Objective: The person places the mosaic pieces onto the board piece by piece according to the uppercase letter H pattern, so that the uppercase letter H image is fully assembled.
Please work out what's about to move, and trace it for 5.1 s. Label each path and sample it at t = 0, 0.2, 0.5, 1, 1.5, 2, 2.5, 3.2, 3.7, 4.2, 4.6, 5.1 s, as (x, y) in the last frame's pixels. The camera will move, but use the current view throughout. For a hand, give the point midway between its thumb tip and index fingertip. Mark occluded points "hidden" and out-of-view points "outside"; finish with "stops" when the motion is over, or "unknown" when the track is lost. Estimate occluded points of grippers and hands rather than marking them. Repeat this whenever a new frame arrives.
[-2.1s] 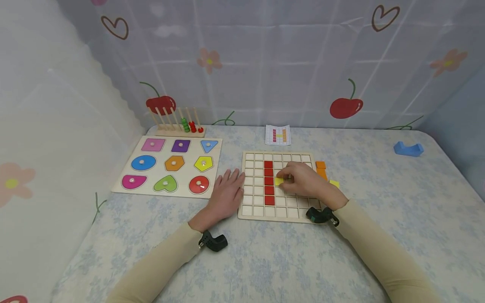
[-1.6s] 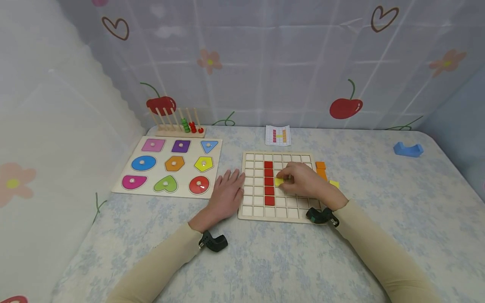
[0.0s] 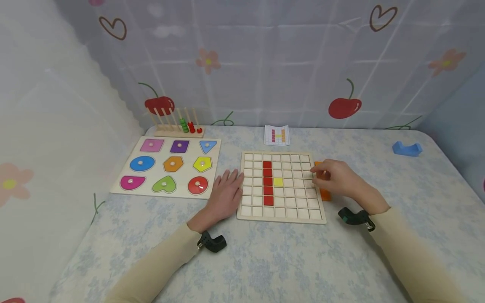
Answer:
yellow square tile: (333, 184) (333, 184) (333, 184) (333, 184) (333, 183) (332, 184) (335, 183) (335, 184) (336, 184) (335, 184) (328, 183) (307, 180)
right hand: (314, 178) (323, 179) (332, 182) (334, 186) (334, 187) (335, 187) (336, 186) (337, 186) (339, 187) (339, 186) (331, 185) (309, 182)

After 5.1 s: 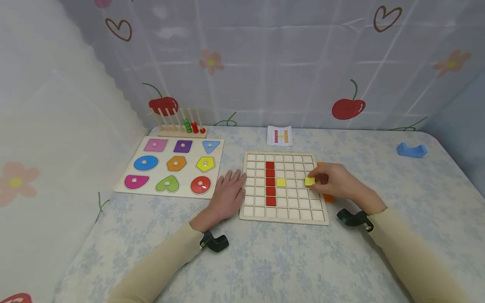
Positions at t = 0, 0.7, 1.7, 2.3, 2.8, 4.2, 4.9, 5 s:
yellow square tile: (310, 181) (294, 181) (291, 182) stops
right hand: (312, 183) (296, 183) stops

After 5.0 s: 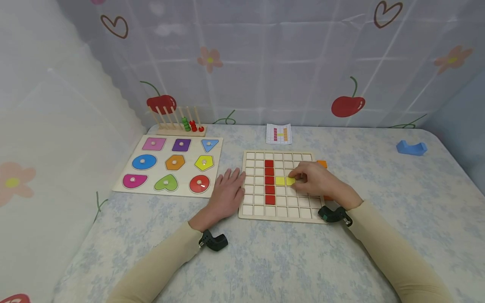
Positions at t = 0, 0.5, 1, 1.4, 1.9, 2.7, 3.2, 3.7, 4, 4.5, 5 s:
right hand: (293, 182) (297, 178) (318, 164) (324, 163) (326, 164) stops

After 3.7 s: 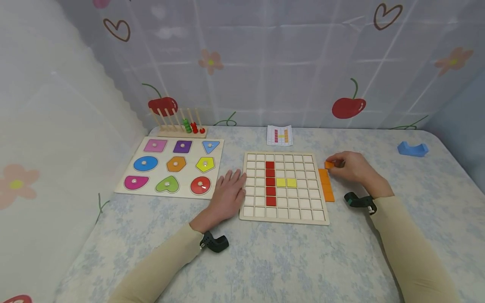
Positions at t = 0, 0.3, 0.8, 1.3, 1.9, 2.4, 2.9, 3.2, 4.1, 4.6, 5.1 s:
orange square tile: (329, 164) (329, 165) (329, 164) (328, 164) (322, 165) (306, 163) (300, 165) stops
right hand: (331, 166) (330, 167) (331, 166) (329, 166) (323, 167) (309, 165) (303, 166) stops

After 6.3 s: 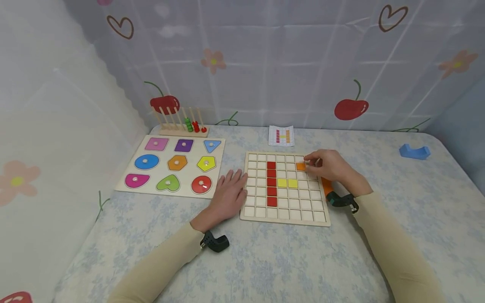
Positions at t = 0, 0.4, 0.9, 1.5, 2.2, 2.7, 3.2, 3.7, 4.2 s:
right hand: (307, 165) (315, 166) (325, 170) stops

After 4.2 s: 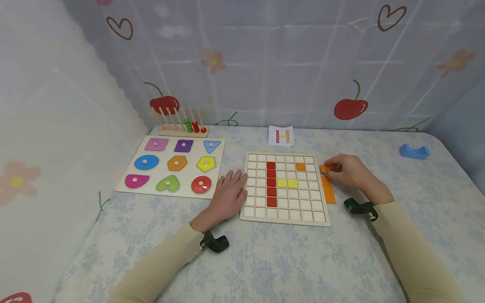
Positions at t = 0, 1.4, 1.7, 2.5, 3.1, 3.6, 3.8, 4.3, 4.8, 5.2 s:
orange square tile: (324, 169) (303, 173) stops
right hand: (326, 170) (305, 175) (305, 175) (305, 175) (307, 175) (312, 174) (315, 174) (322, 176) (327, 178) (328, 179)

